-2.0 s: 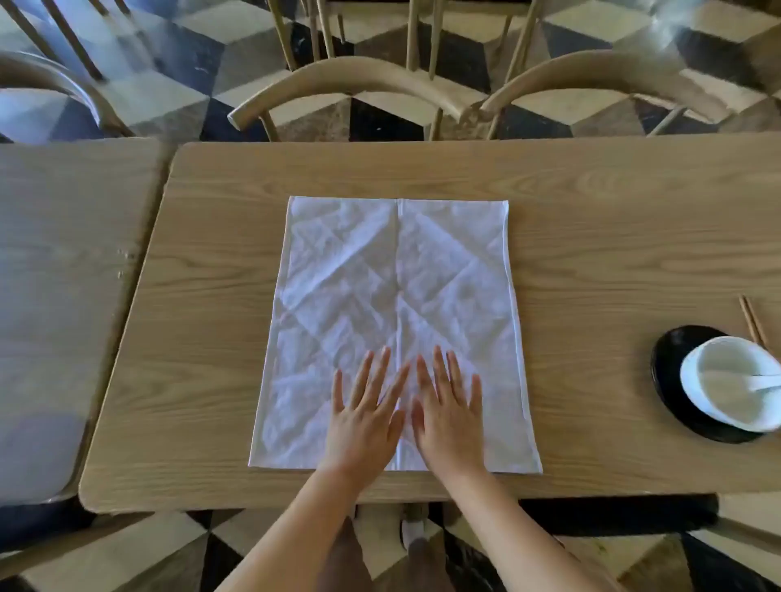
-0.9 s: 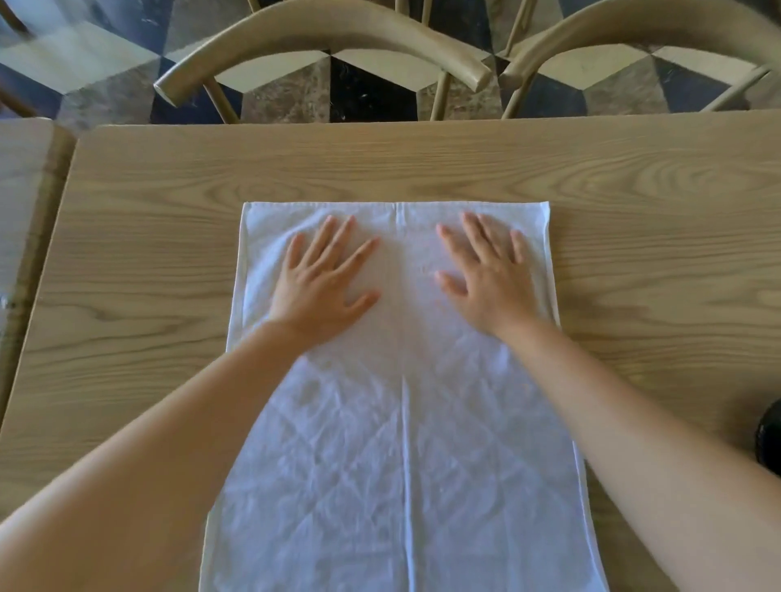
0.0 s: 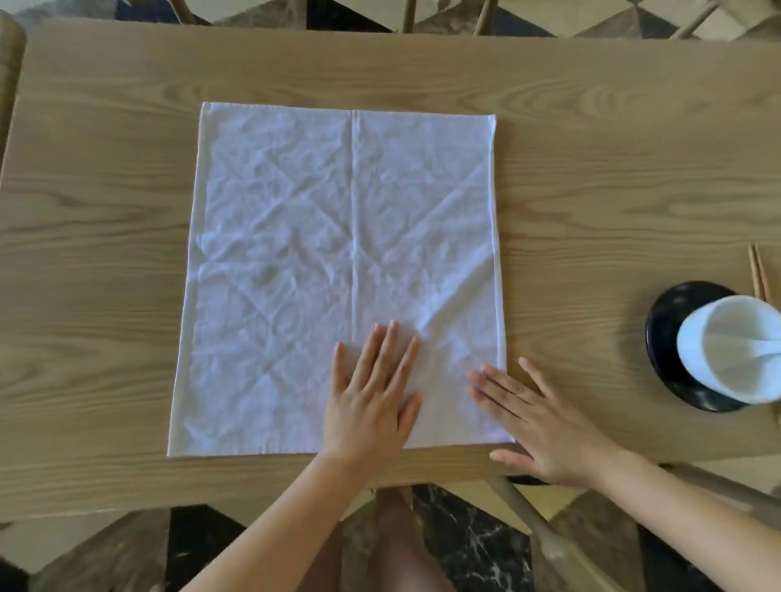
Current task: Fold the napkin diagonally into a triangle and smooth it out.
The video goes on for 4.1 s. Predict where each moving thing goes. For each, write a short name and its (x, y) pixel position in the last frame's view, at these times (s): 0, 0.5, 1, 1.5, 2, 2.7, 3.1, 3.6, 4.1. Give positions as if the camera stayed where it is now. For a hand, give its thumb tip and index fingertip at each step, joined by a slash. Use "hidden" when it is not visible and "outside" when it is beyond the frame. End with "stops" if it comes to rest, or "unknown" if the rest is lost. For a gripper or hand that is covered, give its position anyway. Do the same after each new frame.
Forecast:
white cloth napkin: (344, 276) (344, 276) (336, 269) (299, 240) (287, 228) (283, 219) (274, 217) (292, 212) (292, 212)
left hand: (416, 392)/(412, 342) (481, 461)/(461, 397) (383, 402)/(394, 426) (251, 401)/(253, 409) (195, 416)/(192, 415) (169, 410)/(158, 427) (159, 386)/(138, 353) (235, 355)/(225, 312) (317, 188)/(319, 141)
right hand: (486, 446)/(470, 382) (510, 417)/(489, 410) (452, 316)/(443, 307) (252, 148)/(264, 155) (206, 141)/(210, 149) (213, 139)/(221, 143) (198, 141)/(195, 99) (297, 286)/(295, 237) (348, 196)/(356, 149)

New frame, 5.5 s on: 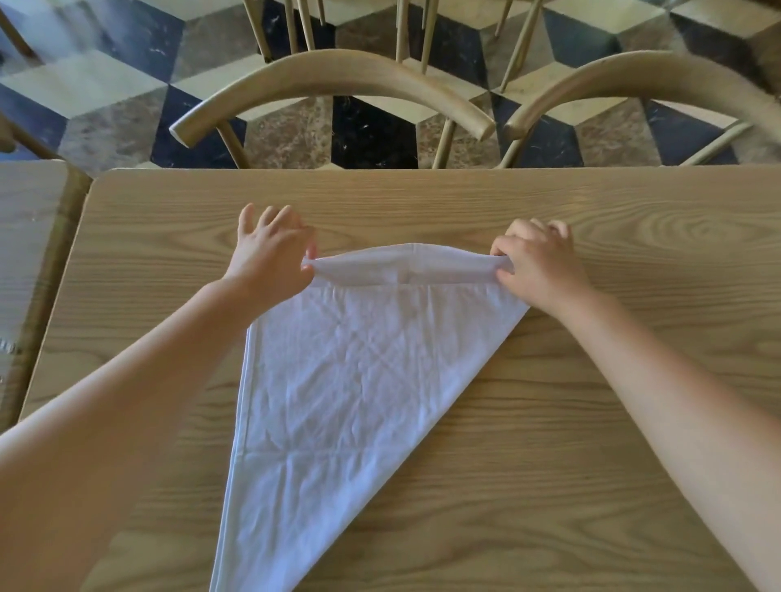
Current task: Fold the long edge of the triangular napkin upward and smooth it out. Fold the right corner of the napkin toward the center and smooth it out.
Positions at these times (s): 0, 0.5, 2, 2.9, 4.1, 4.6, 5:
white cloth napkin: (354, 372) (346, 394) (360, 383) (370, 559) outside outside (300, 591)
left hand: (308, 259)/(310, 251) (288, 310)/(295, 310) (360, 283)/(314, 244) (431, 473)/(409, 381) (366, 470)/(359, 415) (369, 495)/(329, 424) (385, 517)/(375, 445)
right hand: (505, 266)/(498, 260) (564, 294)/(546, 298) (534, 287)/(528, 275) (622, 572)/(624, 574) (463, 509)/(449, 513) (360, 413)/(353, 419) (355, 400)/(363, 399)

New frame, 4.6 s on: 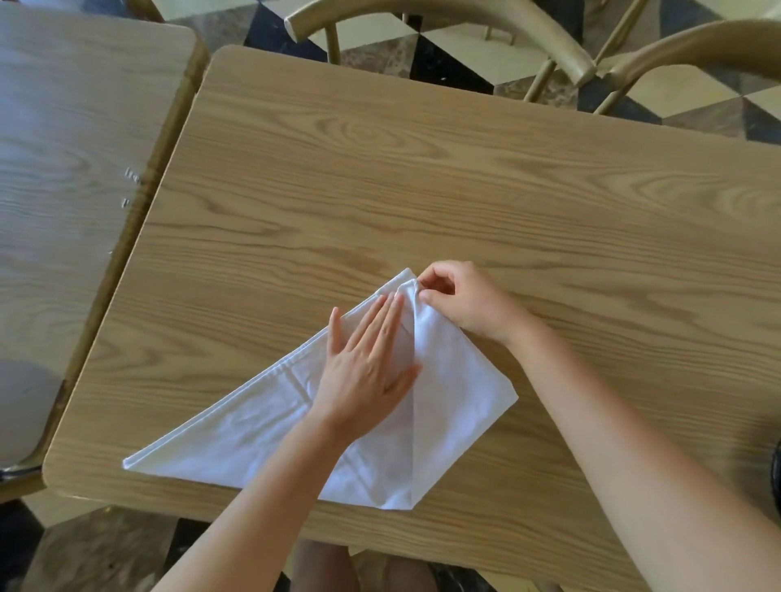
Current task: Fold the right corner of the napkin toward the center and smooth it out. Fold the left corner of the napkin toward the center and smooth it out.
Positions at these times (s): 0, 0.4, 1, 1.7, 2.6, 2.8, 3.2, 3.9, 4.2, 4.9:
white cloth napkin: (354, 413) (348, 412) (353, 410) (348, 420) (348, 420) (348, 420) (348, 420) (352, 412) (339, 424) (376, 407)
left hand: (417, 358)/(395, 291) (424, 383)/(425, 326) (445, 452)/(447, 386) (448, 309)/(449, 262) (446, 308)/(442, 262) (454, 320)/(445, 266) (404, 411)/(412, 364) (163, 459)/(148, 438) (159, 438)/(168, 455) (324, 391)/(331, 345)
right hand: (421, 292)/(414, 295) (416, 284)/(423, 285) (403, 285)/(422, 223) (447, 383)/(477, 337) (422, 488)/(422, 433) (423, 492)/(424, 434) (411, 496)/(424, 433) (318, 455)/(318, 394) (280, 472)/(287, 391) (400, 305)/(400, 317)

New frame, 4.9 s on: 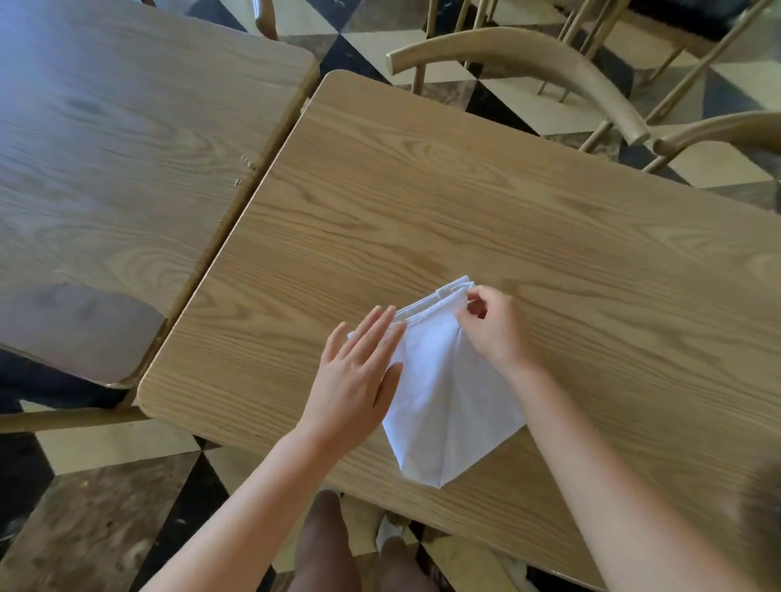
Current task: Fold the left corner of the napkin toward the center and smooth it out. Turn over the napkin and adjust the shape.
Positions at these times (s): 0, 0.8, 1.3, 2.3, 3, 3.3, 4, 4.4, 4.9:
white cloth napkin: (437, 381) (446, 378) (444, 380) (449, 383) (571, 210) (495, 376) (487, 375) stops
left hand: (395, 359)/(400, 325) (446, 382)/(442, 340) (435, 355)/(420, 309) (403, 316)/(402, 310) (471, 212)/(481, 202) (396, 417)/(418, 402) (474, 462)/(494, 377) (456, 472)/(464, 403) (454, 418)/(457, 410)
right hand: (459, 303)/(460, 313) (450, 314)/(444, 276) (448, 315)/(444, 274) (502, 348)/(505, 339) (630, 234)/(632, 233) (544, 463)/(541, 424) (499, 408)/(517, 360) (498, 479)/(504, 434) (507, 431)/(510, 430)

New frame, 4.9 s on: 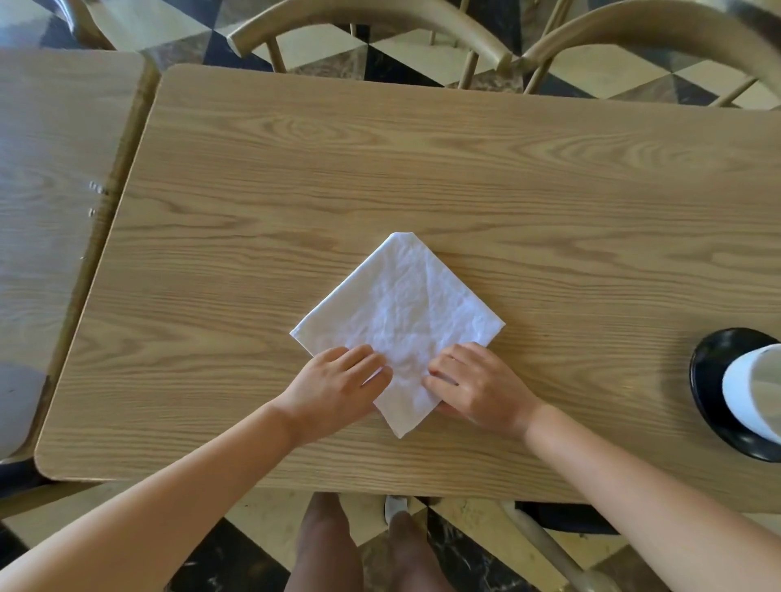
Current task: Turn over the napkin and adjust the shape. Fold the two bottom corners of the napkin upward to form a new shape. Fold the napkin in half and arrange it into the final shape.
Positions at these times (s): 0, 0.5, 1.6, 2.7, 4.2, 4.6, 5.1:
white cloth napkin: (399, 332) (400, 338) (408, 307) (407, 307) (417, 306) (406, 294) (391, 297)
left hand: (373, 384)/(376, 376) (355, 380)/(365, 382) (367, 293)/(371, 279) (399, 305)/(408, 271) (418, 279)/(407, 234) (383, 300)/(407, 262) (337, 255)/(368, 238)
right hand: (426, 381)/(432, 379) (455, 380)/(450, 386) (448, 292)/(459, 304) (421, 307)/(426, 270) (473, 314)/(489, 305) (456, 273)/(457, 262) (366, 328)/(355, 318)

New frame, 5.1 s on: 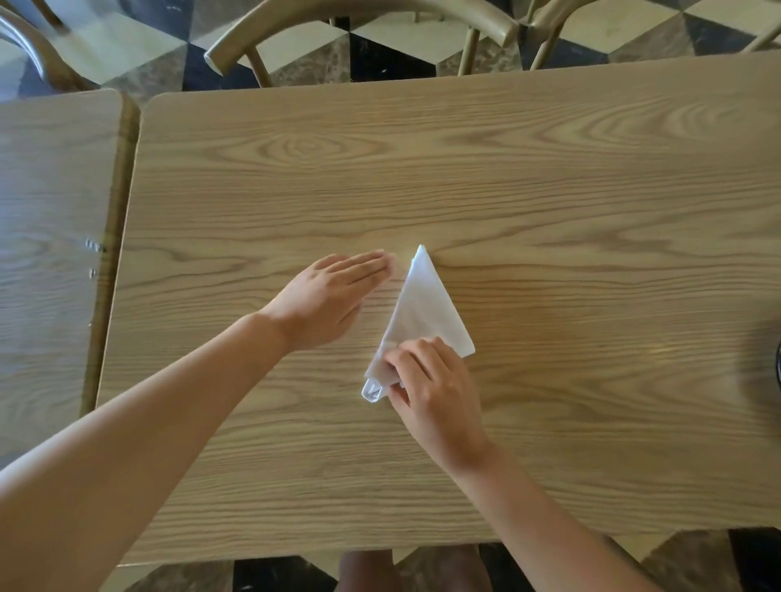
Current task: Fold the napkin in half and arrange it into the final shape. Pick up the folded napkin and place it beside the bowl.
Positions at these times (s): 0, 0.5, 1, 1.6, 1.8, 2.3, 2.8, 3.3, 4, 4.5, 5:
white cloth napkin: (422, 323) (422, 343) (422, 343) (422, 343) (422, 343) (435, 367) (501, 394) (653, 502) outside outside outside
left hand: (359, 288)/(390, 264) (419, 311)/(414, 260) (417, 348)/(399, 310) (409, 434)/(403, 378) (407, 405)/(408, 366) (420, 362)/(418, 380) (505, 407)/(498, 397) (652, 562)/(704, 572) outside outside outside
right hand: (403, 367)/(389, 359) (466, 313)/(469, 269) (416, 301)/(407, 259) (433, 341)/(409, 297) (434, 341)/(423, 292) (465, 357)/(465, 345) (569, 407)/(561, 383) outside outside outside outside

